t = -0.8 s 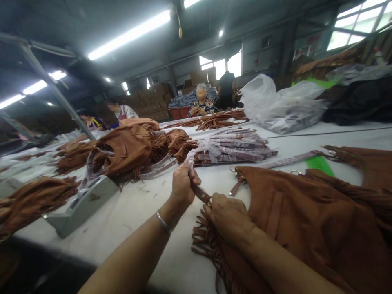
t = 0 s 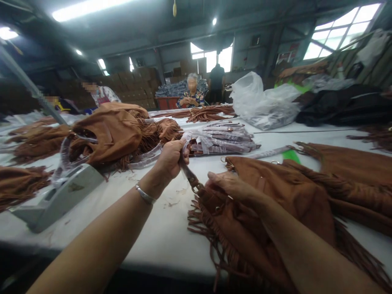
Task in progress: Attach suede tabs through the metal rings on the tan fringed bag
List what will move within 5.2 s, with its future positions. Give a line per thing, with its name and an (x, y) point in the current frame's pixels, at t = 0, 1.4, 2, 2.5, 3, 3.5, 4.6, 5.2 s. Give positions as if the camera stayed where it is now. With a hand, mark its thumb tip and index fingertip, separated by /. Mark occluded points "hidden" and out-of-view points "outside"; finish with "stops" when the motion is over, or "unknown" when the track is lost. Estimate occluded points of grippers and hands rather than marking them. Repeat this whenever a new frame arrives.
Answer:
tan fringed suede bag: (269, 222) (272, 207) (248, 215) (244, 214) (234, 217) (234, 217) (250, 204) (263, 198)
plastic-wrapped suede strap: (183, 147) (174, 175) (171, 183) (169, 182) (172, 183) (174, 184) (185, 182) (191, 171)
left hand: (188, 141)/(188, 145) (217, 129)/(210, 112) (207, 162)/(206, 168) (204, 163)/(203, 169) (207, 160)/(206, 163) (209, 160)/(207, 163) (219, 143)/(215, 149) (226, 144)/(222, 150)
right hand: (210, 176)/(210, 189) (186, 158)/(183, 165) (225, 155)/(230, 156) (222, 153)/(224, 159) (216, 154)/(216, 159) (212, 159)/(213, 164) (234, 166)/(227, 159) (239, 162)/(242, 160)

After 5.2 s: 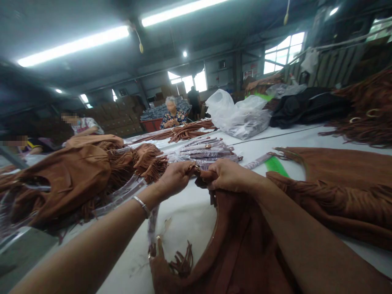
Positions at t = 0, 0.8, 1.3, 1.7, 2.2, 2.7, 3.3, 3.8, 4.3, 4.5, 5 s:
tan fringed suede bag: (242, 249) (242, 241) (236, 229) (229, 232) (232, 231) (238, 236) (226, 280) (236, 289) outside outside outside
plastic-wrapped suede strap: (153, 216) (147, 222) (153, 212) (141, 229) (152, 222) (152, 215) (140, 224) (152, 222) (156, 221) (155, 222) (158, 219)
left hand: (195, 170)/(192, 178) (192, 174)/(187, 183) (188, 175)/(189, 183) (189, 182)/(185, 193) (194, 177)/(198, 185) (202, 179)/(208, 184) (199, 195)/(209, 193) (221, 204)/(213, 200) (214, 219)/(218, 200) (219, 224)/(215, 186) (212, 211)/(203, 179)
right hand: (212, 189)/(216, 186) (207, 184)/(216, 181) (203, 183)/(208, 179) (203, 187)/(205, 184) (203, 184)/(207, 178) unknown

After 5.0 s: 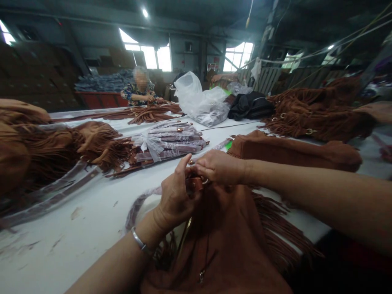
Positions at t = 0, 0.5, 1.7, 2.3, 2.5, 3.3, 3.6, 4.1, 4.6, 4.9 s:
tan fringed suede bag: (227, 245) (222, 252) (223, 254) (224, 247) (223, 249) (221, 248) (224, 243) (224, 239) stops
left hand: (195, 186)/(189, 157) (198, 185)/(183, 156) (202, 184)/(183, 158) (206, 187)/(190, 162) (200, 179)/(194, 167) (200, 181)/(192, 162) (203, 181)/(197, 164) (199, 186)/(200, 170) (196, 175)/(190, 166) (198, 179)/(189, 164)
right hand: (195, 172)/(204, 181) (193, 164)/(198, 176) (205, 175)/(211, 186) (210, 174)/(210, 183) (209, 173)/(207, 181) (199, 161)/(202, 168) (200, 162)/(208, 172) (197, 168)/(203, 179) (192, 159)/(198, 170) (192, 162)/(198, 167)

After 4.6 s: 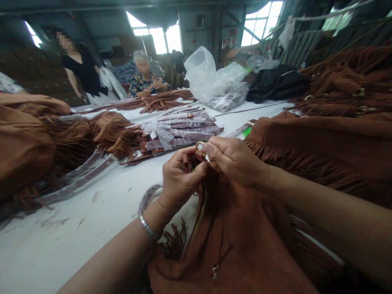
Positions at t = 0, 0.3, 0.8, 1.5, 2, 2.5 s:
tan fringed suede bag: (239, 237) (241, 237) (242, 240) (233, 236) (231, 238) (224, 245)
plastic-wrapped suede strap: (149, 194) (147, 193) (150, 193) (144, 196) (131, 197) (106, 216)
left hand: (208, 163)/(199, 152) (210, 168)/(199, 150) (210, 181)/(214, 166) (209, 162)/(197, 155) (182, 145)/(180, 149) (161, 137)/(166, 147)
right hand: (201, 144)/(209, 157) (202, 147)/(210, 154) (201, 150)/(219, 157) (197, 149)/(204, 152) (183, 163)/(188, 155) (178, 157)/(185, 165)

